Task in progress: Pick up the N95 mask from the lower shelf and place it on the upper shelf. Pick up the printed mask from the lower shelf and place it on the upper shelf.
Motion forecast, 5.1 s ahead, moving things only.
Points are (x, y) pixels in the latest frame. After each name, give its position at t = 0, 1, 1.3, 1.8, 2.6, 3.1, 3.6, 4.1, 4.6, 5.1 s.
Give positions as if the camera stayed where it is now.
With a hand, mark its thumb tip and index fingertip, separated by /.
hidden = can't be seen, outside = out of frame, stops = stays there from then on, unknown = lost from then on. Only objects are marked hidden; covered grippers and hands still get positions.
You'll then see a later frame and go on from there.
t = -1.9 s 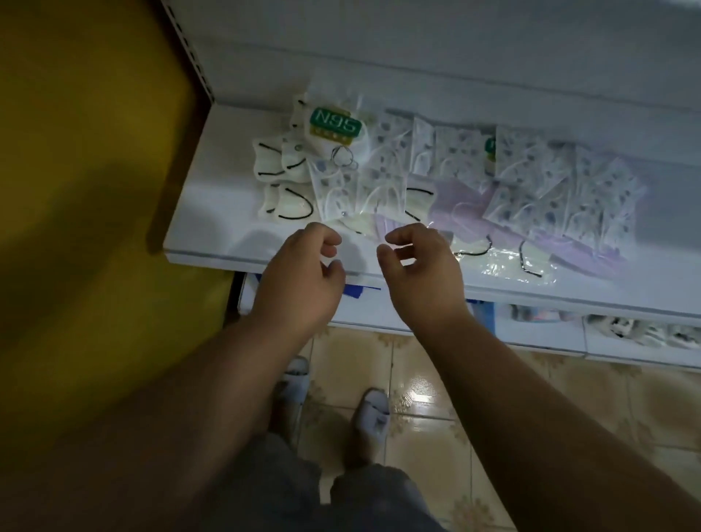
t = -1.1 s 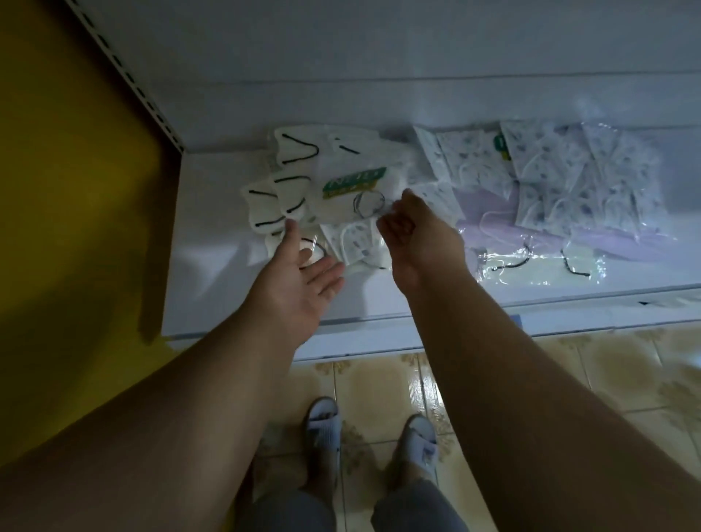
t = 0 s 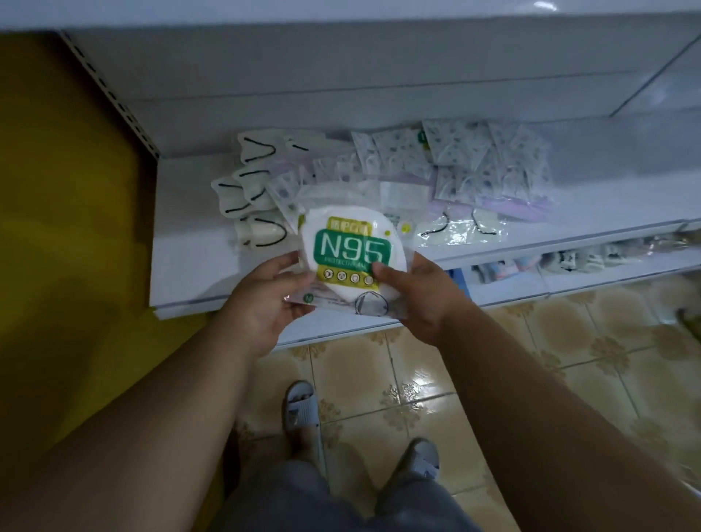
N95 mask pack with green label: (352, 255) outside outside outside hidden hidden hidden hidden hidden hidden
bunch of blue-printed wrapped masks: (350, 170) (350, 170) (350, 170) (350, 170) (350, 170) (350, 170) (350, 170) (326, 183) (309, 220) (347, 220)
left hand: (316, 275)/(310, 259) outside outside outside outside (525, 281)/(495, 244) (308, 275)/(305, 259) (304, 222)/(298, 220) (313, 224)/(312, 227) (354, 224)/(350, 222)
right hand: (370, 270)/(366, 257) outside outside outside unknown

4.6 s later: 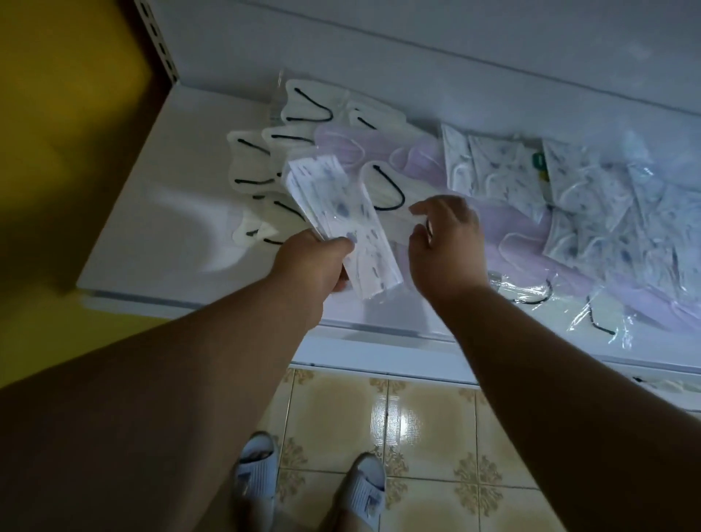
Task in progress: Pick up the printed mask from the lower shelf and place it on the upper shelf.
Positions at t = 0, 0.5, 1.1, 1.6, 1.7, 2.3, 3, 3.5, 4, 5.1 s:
bunch of blue-printed wrapped masks: (344, 225) (413, 243) (466, 258) (483, 272) (482, 272) (506, 267) (507, 258) (475, 270) (528, 383) hidden
left hand: (352, 237)/(350, 242) (419, 260)/(410, 253) (450, 230)/(464, 257) (478, 290)/(469, 270) (475, 288)/(460, 270) (487, 263)/(480, 260) (505, 251)/(493, 253) (462, 288)/(451, 273) (511, 419)/(490, 378) unknown
right hand: (425, 229)/(412, 210) (493, 207)/(487, 188) (503, 284)/(476, 294) (564, 238)/(543, 232) (537, 234)/(519, 218) (568, 240)/(550, 242) (544, 246)/(531, 243) (551, 285)/(562, 279) (558, 408)/(546, 387) unknown

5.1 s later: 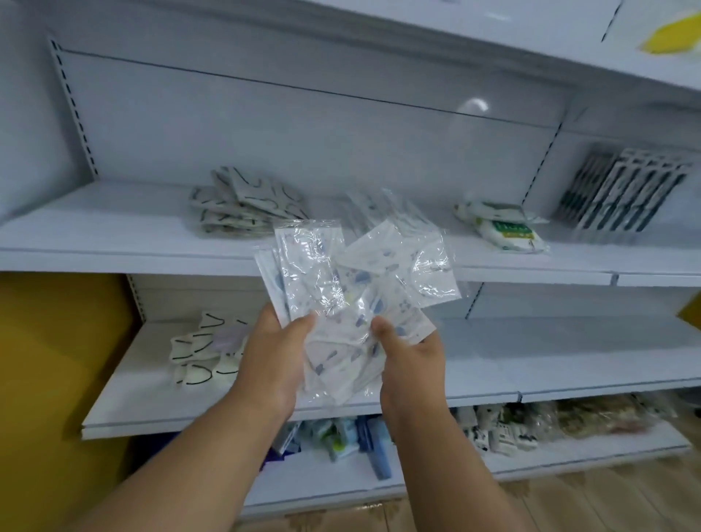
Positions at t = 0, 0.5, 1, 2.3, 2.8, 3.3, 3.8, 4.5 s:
bunch of blue-printed wrapped masks: (350, 298) (392, 223) (383, 207) (404, 234) hidden hidden hidden hidden
bunch of blue-printed wrapped masks: (373, 340) (373, 340) (373, 340) (373, 340) (373, 340) (372, 336) (351, 348) (360, 365)
left hand: (314, 310)/(309, 296) (370, 222)/(366, 220) (378, 214)/(366, 215) (371, 387)/(372, 374) (356, 383)/(356, 375) (343, 356)/(345, 358) (351, 352)/(342, 362) (358, 367)/(353, 368)
right hand: (373, 321)/(383, 307) (413, 228)/(418, 226) (398, 197)/(419, 191) (401, 359)/(400, 356) (375, 372)/(374, 366) (361, 355)/(350, 347) (361, 355)/(353, 356) (382, 362)/(393, 348)

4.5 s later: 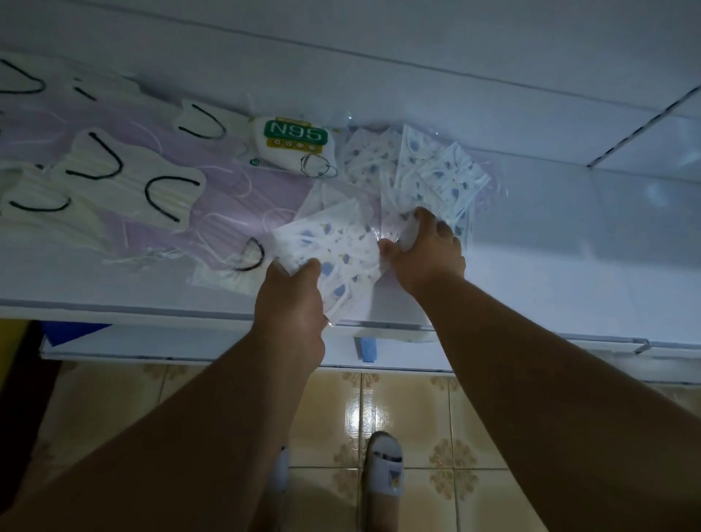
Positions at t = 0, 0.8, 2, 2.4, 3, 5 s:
bunch of blue-printed wrapped masks: (334, 241) (387, 248) (384, 270) (364, 258) (337, 242) (305, 253)
left hand: (318, 255)/(308, 252) (386, 260)/(351, 264) (368, 259)/(373, 246) unknown
right hand: (384, 241)/(418, 213) (416, 245)/(409, 229) (395, 265)/(389, 248) (388, 209)/(416, 160) (394, 184)/(393, 176) (407, 194)/(394, 187)

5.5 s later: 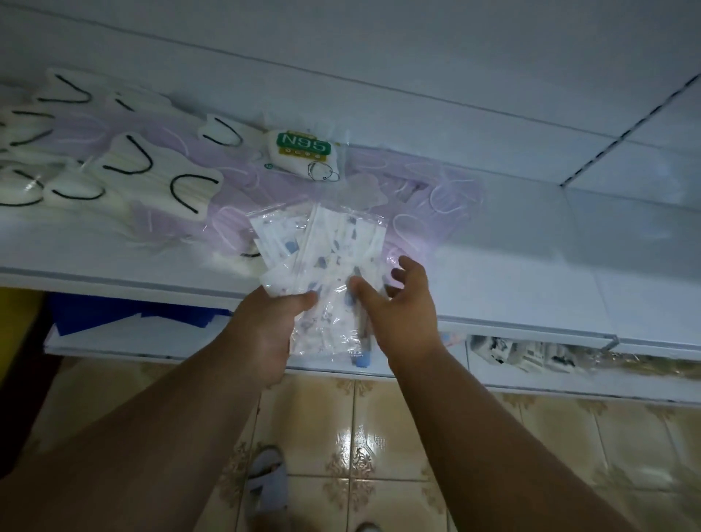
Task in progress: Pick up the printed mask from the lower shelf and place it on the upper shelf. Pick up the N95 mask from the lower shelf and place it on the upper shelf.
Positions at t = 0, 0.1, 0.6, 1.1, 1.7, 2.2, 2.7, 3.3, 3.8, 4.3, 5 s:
bunch of blue-printed wrapped masks: (323, 274) (330, 302) outside hidden hidden outside outside stops
N95 mask pack with green label: (303, 151) (303, 151) (303, 151) (303, 151) (303, 151) (303, 151) (303, 151) (303, 151) (303, 151) (303, 151) (282, 170)
left hand: (327, 294)/(320, 275) (327, 323)/(326, 297) outside unknown
right hand: (349, 277)/(385, 263) (349, 299)/(361, 308) outside unknown

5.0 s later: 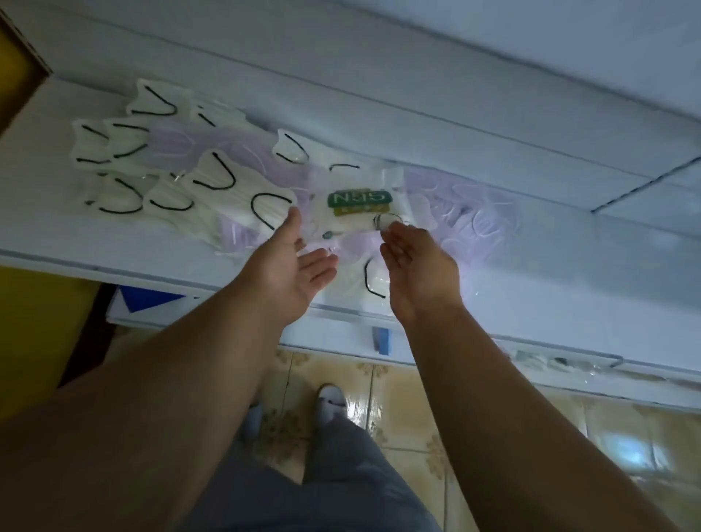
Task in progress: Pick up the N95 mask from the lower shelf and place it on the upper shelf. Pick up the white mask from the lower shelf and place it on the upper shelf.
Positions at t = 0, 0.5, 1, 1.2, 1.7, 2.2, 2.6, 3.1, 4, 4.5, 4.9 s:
N95 mask pack with green label: (359, 205) (410, 490) hidden hidden hidden outside outside outside hidden hidden hidden
white mask with black ear loops: (243, 192) (243, 192) (243, 192) (243, 192) (243, 192) (243, 192) (243, 192) (243, 192) (243, 192) (211, 205) (197, 230)
left hand: (302, 211)/(316, 237) (366, 390)/(377, 370) outside unknown
right hand: (397, 235)/(389, 229) (446, 434)/(440, 424) unknown

